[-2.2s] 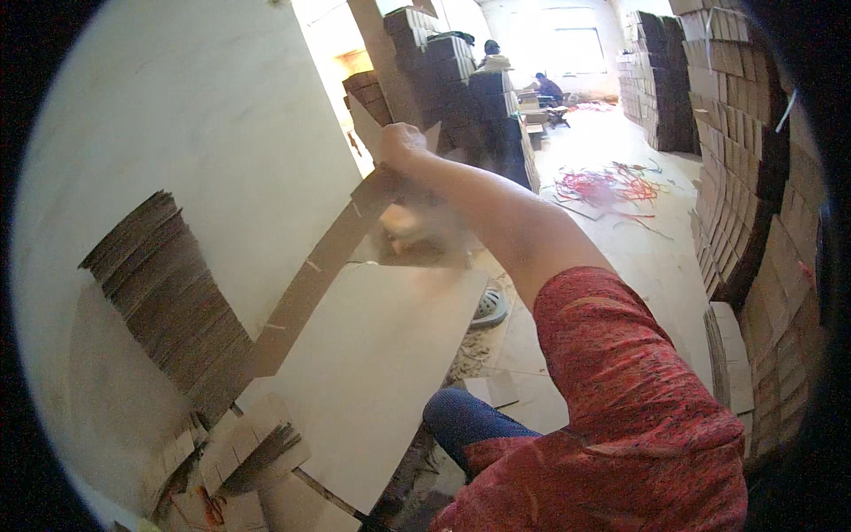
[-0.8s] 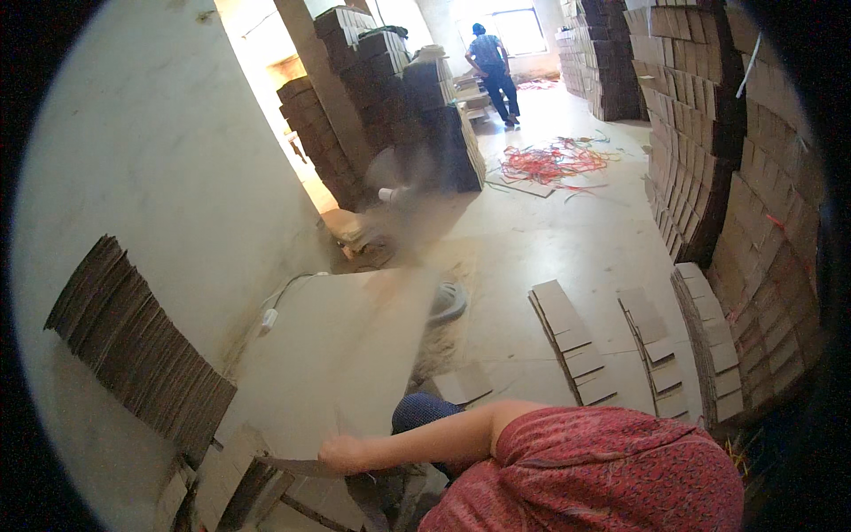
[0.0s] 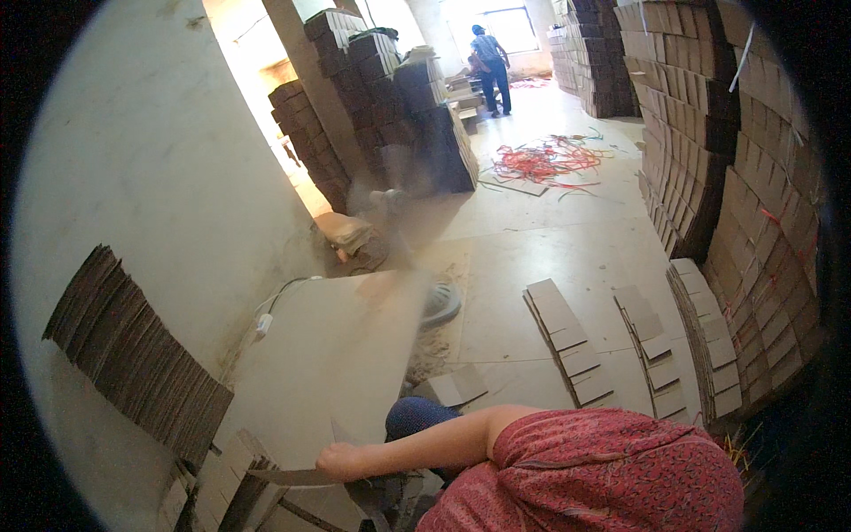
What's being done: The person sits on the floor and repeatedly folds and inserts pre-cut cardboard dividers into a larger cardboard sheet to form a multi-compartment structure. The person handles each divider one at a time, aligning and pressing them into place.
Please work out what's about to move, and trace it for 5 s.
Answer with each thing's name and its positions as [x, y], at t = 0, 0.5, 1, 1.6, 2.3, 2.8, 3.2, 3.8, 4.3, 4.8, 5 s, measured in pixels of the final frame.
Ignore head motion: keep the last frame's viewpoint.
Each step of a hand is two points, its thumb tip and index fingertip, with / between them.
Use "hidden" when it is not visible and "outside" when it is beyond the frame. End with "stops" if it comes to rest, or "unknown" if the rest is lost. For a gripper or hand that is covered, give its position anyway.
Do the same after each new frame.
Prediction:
right hand: [331, 473]/[330, 468] [343, 473]/[334, 466] [340, 476]/[334, 471] [341, 479]/[335, 476] stops

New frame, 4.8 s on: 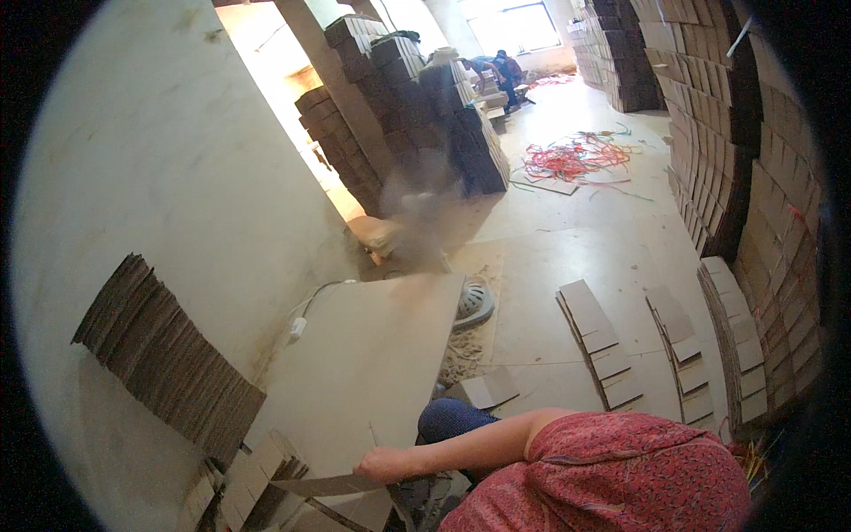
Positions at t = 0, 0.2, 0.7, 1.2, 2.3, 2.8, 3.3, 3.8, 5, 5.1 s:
cardboard divider grid: [366, 483] [365, 483] [368, 477] [322, 509] [354, 507] [358, 505] [319, 501] [329, 497] [292, 441] [292, 441]
long slotted cardboard strip: hidden hidden hidden outside outside outside outside outside [326, 466] [326, 466]
long slotted cardboard strip: hidden hidden hidden hidden outside outside outside outside [298, 469] [298, 469]
left hand: outside outside outside [281, 529]/[278, 531] outside outside [280, 508]/[284, 515] [299, 484]/[303, 496] [259, 468]/[255, 468] [264, 467]/[258, 469]
right hand: [375, 476]/[361, 473] [377, 478]/[362, 473] [392, 472]/[382, 467] [338, 469]/[308, 466] [362, 471]/[330, 468] [356, 479]/[337, 474] [341, 462]/[319, 453] [354, 447]/[335, 445] [410, 428]/[306, 466] [429, 437]/[330, 481]

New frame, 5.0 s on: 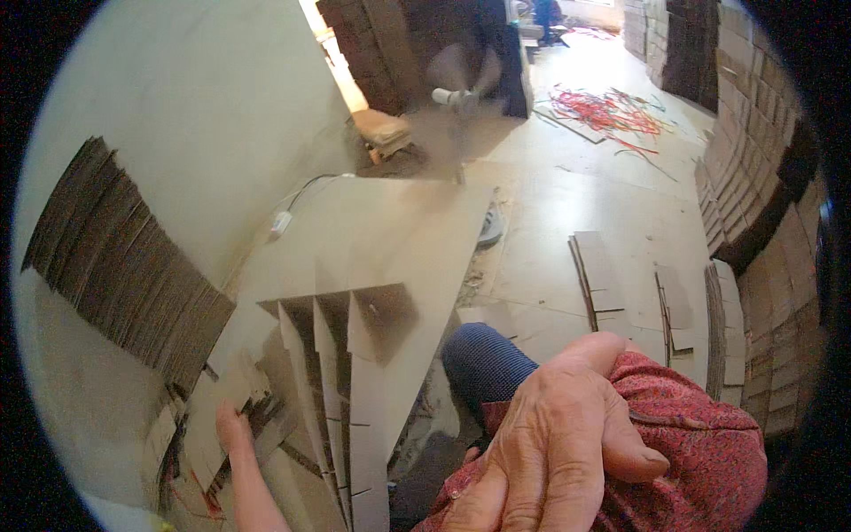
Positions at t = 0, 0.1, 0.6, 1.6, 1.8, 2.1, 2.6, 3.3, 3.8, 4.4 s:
cardboard divider grid: [339, 372] [339, 372] [339, 372] [339, 372] [339, 372] [339, 372] [339, 372] [335, 407] [345, 403] [346, 393]
long slotted cardboard strip: [300, 392] [300, 392] [300, 392] [300, 392] [300, 392] [300, 392] [300, 392] [300, 392] [299, 450] [300, 452]
short slotted cardboard strip: [219, 419] [222, 421] [230, 415] [303, 324] [302, 332] [306, 338] [329, 352] [329, 357] [335, 355] [343, 356]
left hand: [238, 413]/[233, 412] [244, 411]/[238, 414] [251, 415]/[243, 410] [307, 449]/[302, 447] [294, 457]/[291, 454] [293, 462]/[288, 456] [287, 464]/[286, 463] [367, 396]/[360, 387] [333, 395]/[328, 396] [306, 381]/[296, 389]
right hand: [650, 453]/outside [677, 460]/outside [513, 399]/[454, 434] [404, 306]/[392, 299] [404, 305]/[391, 300] [399, 301]/[388, 299] [410, 317]/[405, 316] [403, 332]/[395, 326] [422, 339]/[391, 325] [439, 337]/[398, 328]

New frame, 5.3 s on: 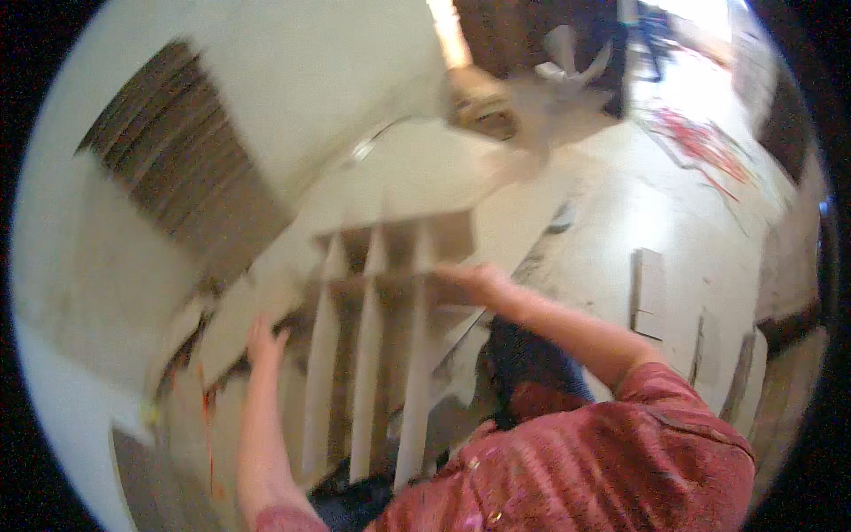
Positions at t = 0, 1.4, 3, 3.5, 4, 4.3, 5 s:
cardboard divider grid: [379, 313] [362, 355] [370, 333] stops
short slotted cardboard strip: [386, 286] [367, 301] stops
short slotted cardboard strip: [246, 326] [349, 337] [354, 352] [354, 353] [352, 350] [354, 349] [359, 348]
left hand: [286, 334]/[265, 314] [268, 336]/[263, 330] [364, 377]/[348, 371] [397, 396]/[393, 402] [315, 375]/[310, 373] [307, 374]/[305, 372] [311, 367]/[301, 368]
right hand: [452, 295]/[433, 277] [443, 327]/[440, 320] [459, 323]/[423, 311] [459, 343]/[432, 327] [469, 332]/[432, 319] [461, 327]/[429, 318] [466, 335]/[432, 319]

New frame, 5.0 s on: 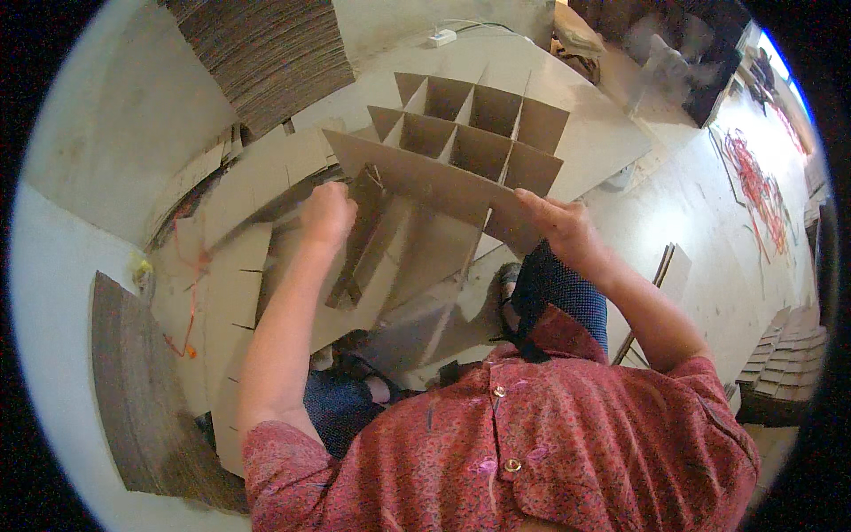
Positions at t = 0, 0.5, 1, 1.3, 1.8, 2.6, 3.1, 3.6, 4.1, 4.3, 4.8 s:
cardboard divider grid: [439, 180] [441, 173] [444, 171] [444, 171] [444, 171] [444, 171] [444, 171] [444, 171] [442, 198] [430, 211] [620, 183]
short slotted cardboard strip: [263, 180] [263, 180] [255, 164] [266, 159] [276, 176] [411, 204] [395, 222] [407, 258] [429, 286] hidden hidden
left hand: [354, 203]/[342, 203] [309, 192]/[292, 169] [254, 174]/[254, 181] [264, 174]/[261, 175] [258, 179]/[261, 159] [285, 173]/[282, 163] [297, 194]/[297, 189] [284, 230]/[309, 225] [391, 214]/[380, 211] [413, 205]/[401, 208] [425, 236]/[432, 231]
right hand: [541, 222]/[519, 189] [507, 214]/[490, 187] [525, 265]/[539, 229] [582, 325]/[586, 314] [567, 284]/[565, 262] [531, 242]/[522, 230] [509, 261]/[504, 253] [511, 241]/[529, 185] [434, 266]/[462, 225] [414, 276]/[461, 215] [612, 242]/[626, 192]

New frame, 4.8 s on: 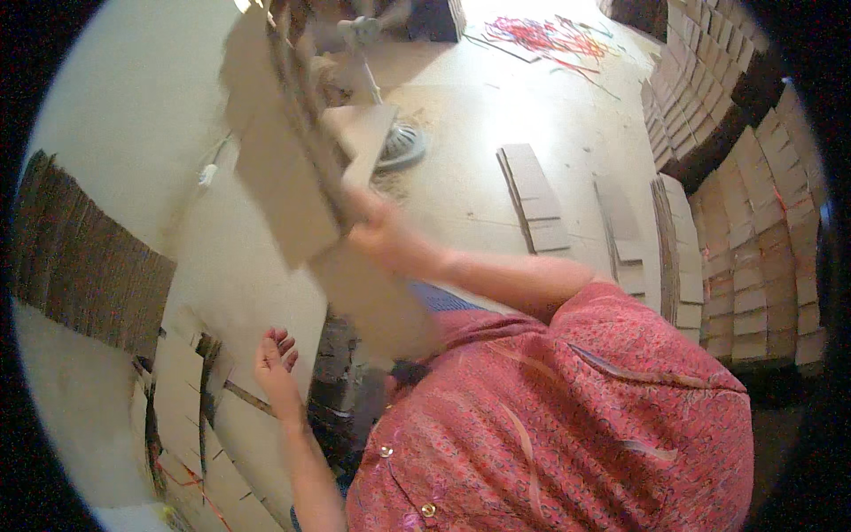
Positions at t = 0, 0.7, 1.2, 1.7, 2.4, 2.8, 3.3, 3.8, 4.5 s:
cardboard divider grid: [319, 193] [434, 231] stops
short slotted cardboard strip: [179, 392] [179, 392] [182, 386] [259, 338] [208, 363] [261, 350] [262, 350] [231, 362] [276, 368]
long slotted cardboard strip: [232, 508] [232, 508] [232, 508] [243, 512] [277, 488] [290, 419] [296, 431] [263, 439] [298, 441]
long slotted cardboard strip: hidden hidden hidden hidden [243, 503] [243, 503] [295, 478] [294, 441] [290, 466]
left hand: [268, 338]/[277, 329] [232, 390]/[218, 384] [208, 384]/[199, 369] [253, 459]/[233, 459] [268, 394]/[267, 399] [287, 365]/[283, 364] [275, 416]/[271, 415] [263, 388]/[264, 385] [251, 469]/[235, 478]
right hand: [358, 230]/[338, 189] [557, 232]/[554, 215] [355, 261]/[344, 258] [327, 309]/[324, 309] [287, 328]/[293, 327] [327, 310]/[329, 308] [284, 325]/[280, 321] [279, 328]/[276, 325] [300, 333]/[260, 331]

